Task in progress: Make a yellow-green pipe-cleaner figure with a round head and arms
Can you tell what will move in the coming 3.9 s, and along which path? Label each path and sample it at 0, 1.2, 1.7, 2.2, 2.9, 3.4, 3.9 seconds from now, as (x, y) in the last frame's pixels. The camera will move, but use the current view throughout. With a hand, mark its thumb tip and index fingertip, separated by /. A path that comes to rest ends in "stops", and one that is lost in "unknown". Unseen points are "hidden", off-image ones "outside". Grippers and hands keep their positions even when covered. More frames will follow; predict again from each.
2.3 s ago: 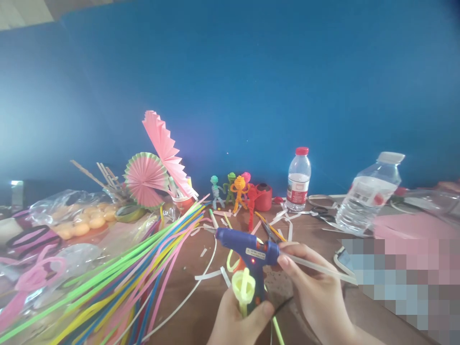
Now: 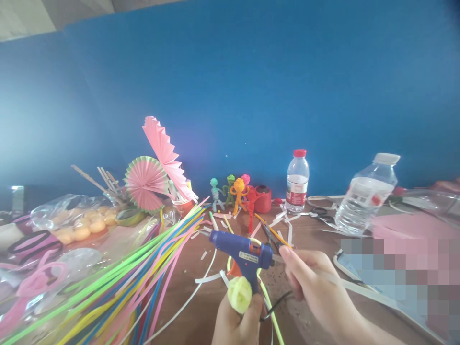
blue hot glue gun: (247, 254) hidden hidden (258, 257) (289, 248) (282, 262) (286, 265)
translucent glue stick: (338, 283) (349, 302) (351, 304) (310, 273) (353, 266) (323, 262) (318, 260)
yellow-green pipe-cleaner figure with round head: (239, 293) hidden hidden hidden (233, 254) (226, 258) (230, 264)
right hand: (283, 250)/(300, 294) (284, 266)/(296, 293) (285, 268)/(299, 296) (258, 278)/(250, 267) (276, 256)/(269, 261) (271, 272)/(272, 274) (269, 280)/(271, 267)

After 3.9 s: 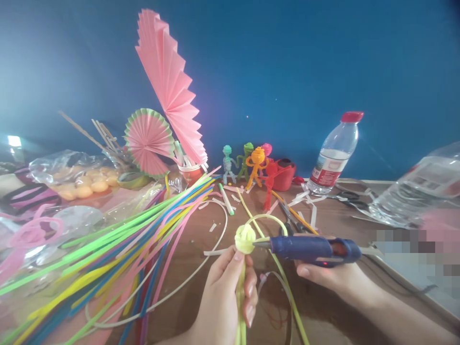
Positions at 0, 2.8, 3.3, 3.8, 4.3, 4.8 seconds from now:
blue hot glue gun: (318, 251) (319, 216) stops
translucent glue stick: (371, 252) (372, 234) (374, 233) (408, 248) (372, 233) (372, 232)
yellow-green pipe-cleaner figure with round head: (245, 241) hidden hidden (240, 262) (244, 244) (245, 237)
right hand: (295, 265)/(294, 249) (306, 233)/(304, 224) (313, 218)/(306, 219) (314, 219)/(305, 219) (312, 221)/(303, 221) (312, 220)/(303, 223)

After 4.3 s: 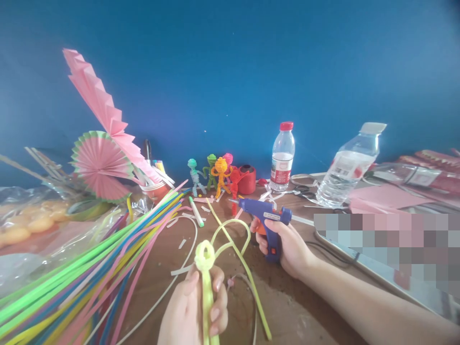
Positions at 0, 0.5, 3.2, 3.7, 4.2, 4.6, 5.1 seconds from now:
blue hot glue gun: (268, 214) (267, 214) (266, 216) (266, 217) (266, 217) (268, 229) (267, 237)
translucent glue stick: (305, 221) (305, 221) (307, 223) (305, 224) (306, 223) (325, 229) (306, 228)
yellow-green pipe-cleaner figure with round head: (205, 257) (207, 249) hidden hidden (214, 240) (204, 238) (208, 238)
left hand: (208, 271)/(215, 289) (218, 266)/(217, 282) unknown
right hand: (264, 221)/(258, 222) (265, 220)/(258, 224) (254, 232)/(254, 228) (253, 233)/(254, 228) (253, 232)/(254, 229) (255, 246)/(259, 249) (254, 256)/(259, 254)

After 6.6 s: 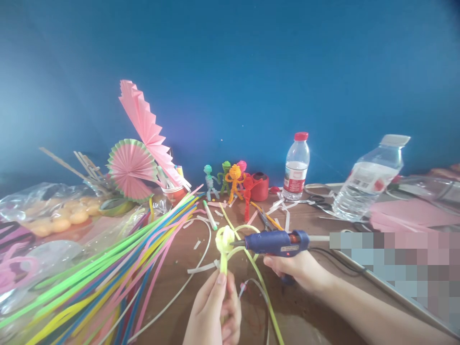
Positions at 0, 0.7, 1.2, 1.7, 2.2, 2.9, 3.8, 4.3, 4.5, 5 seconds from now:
blue hot glue gun: (280, 243) (280, 243) (279, 243) (280, 243) (284, 234) (271, 224) (293, 207) (290, 213) (287, 215) (287, 215)
translucent glue stick: (321, 239) (322, 239) (337, 239) (321, 239) (322, 240) (286, 282) (346, 218) (333, 215) (327, 220) hidden
yellow-green pipe-cleaner figure with round head: (225, 241) (225, 240) (222, 241) (221, 240) (216, 242) (208, 238) (211, 238) (205, 239) (187, 239) (191, 234)
bent yellow-green pipe cleaner: (254, 265) (254, 265) (254, 265) (254, 265) (254, 265) (254, 265) (254, 265) (254, 265) (254, 265) (236, 256)
left hand: (228, 270)/(233, 292) (229, 272)/(231, 295) (226, 270)/(230, 295) (224, 270)/(227, 296) (220, 271)/(222, 299) (211, 264)/(214, 291) (214, 266)/(216, 291) (208, 263)/(216, 280) (199, 259)/(207, 277) (199, 258)/(210, 282)
right hand: (263, 258)/(271, 262) (263, 258)/(268, 259) (263, 258)/(271, 260) (260, 256)/(267, 258) (268, 241)/(264, 247) (285, 235)/(279, 218) (287, 228)/(284, 209) (290, 224)/(293, 208) (275, 239)/(268, 232) (227, 228)/(230, 234)

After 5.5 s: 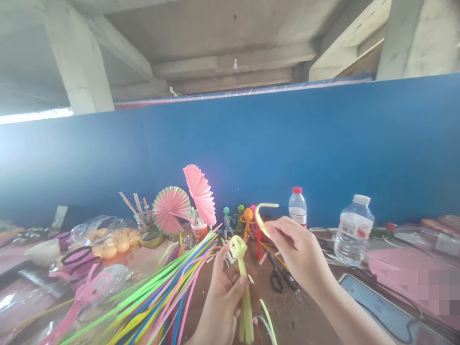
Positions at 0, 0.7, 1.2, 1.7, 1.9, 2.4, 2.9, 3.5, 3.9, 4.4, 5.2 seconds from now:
yellow-green pipe-cleaner figure with round head: (238, 249) (268, 245) (270, 253) (275, 260) (278, 265) (282, 270) (280, 269) (279, 269) (280, 271) (280, 271) (275, 267)
bent yellow-green pipe cleaner: (260, 222) (333, 307) (306, 315) (302, 320) (305, 324) (306, 327) (305, 330) (304, 332) (305, 330) (303, 331) (285, 264)
left hand: (251, 272)/(231, 244) (283, 262)/(261, 222) (281, 270)/(258, 241) (287, 282)/(276, 262) (292, 288)/(280, 264) (295, 296)/(273, 268) (293, 292)/(272, 271) (291, 293)/(271, 270) (287, 295)/(271, 271) (287, 294)/(272, 272) (284, 289)/(269, 266)
right hand: (269, 229)/(261, 232) (325, 265)/(318, 268) (318, 258)/(318, 275) (313, 262)/(313, 277) (315, 266)/(314, 280) (309, 263)/(312, 280) (307, 264)/(308, 281) (305, 265)/(306, 281) (304, 266)/(305, 281) (306, 266)/(306, 280) (295, 264)/(295, 279)

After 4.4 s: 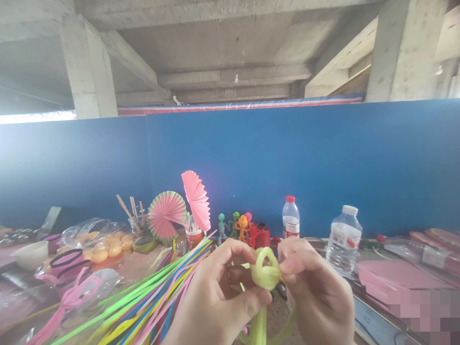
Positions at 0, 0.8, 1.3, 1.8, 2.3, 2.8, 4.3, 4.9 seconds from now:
yellow-green pipe-cleaner figure with round head: (265, 270) (260, 266) (258, 265) (259, 267) (261, 269) (258, 269) (254, 264) (254, 266)
bent yellow-green pipe cleaner: (286, 331) (273, 267) (237, 230) (276, 285) (278, 286) (229, 231) (248, 229) (249, 228)
left hand: (270, 290)/(258, 271) (267, 285)/(256, 265) (266, 285)/(257, 264) (266, 290)/(257, 267) (268, 291)/(255, 264) (265, 288)/(257, 264) (247, 268)/(251, 256) (246, 262)/(246, 252)
right hand: (287, 266)/(286, 277) (280, 265)/(277, 277) (282, 266)/(279, 278) (286, 266)/(284, 280) (291, 268)/(289, 282) (282, 270)/(274, 281) (286, 268)/(269, 275) (284, 269)/(269, 273)

